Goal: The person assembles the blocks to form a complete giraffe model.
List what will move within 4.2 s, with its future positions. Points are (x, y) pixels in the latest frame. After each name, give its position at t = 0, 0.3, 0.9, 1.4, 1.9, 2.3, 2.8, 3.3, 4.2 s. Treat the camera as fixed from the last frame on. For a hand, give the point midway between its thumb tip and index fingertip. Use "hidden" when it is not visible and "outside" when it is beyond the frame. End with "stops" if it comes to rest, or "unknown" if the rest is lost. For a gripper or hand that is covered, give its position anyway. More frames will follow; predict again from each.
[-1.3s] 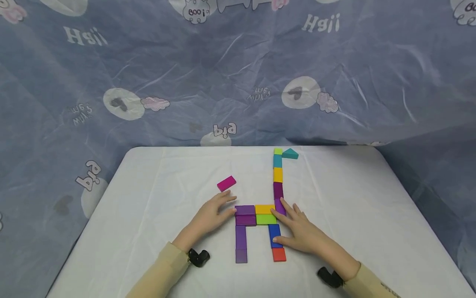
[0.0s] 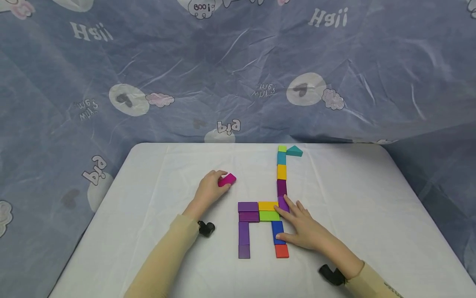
magenta rectangular block: (228, 180) (223, 195) (227, 210) (228, 212) stops
left hand: (233, 180) (230, 194) (233, 212) (234, 215) (235, 215) (235, 215) (242, 216) (253, 229) unknown

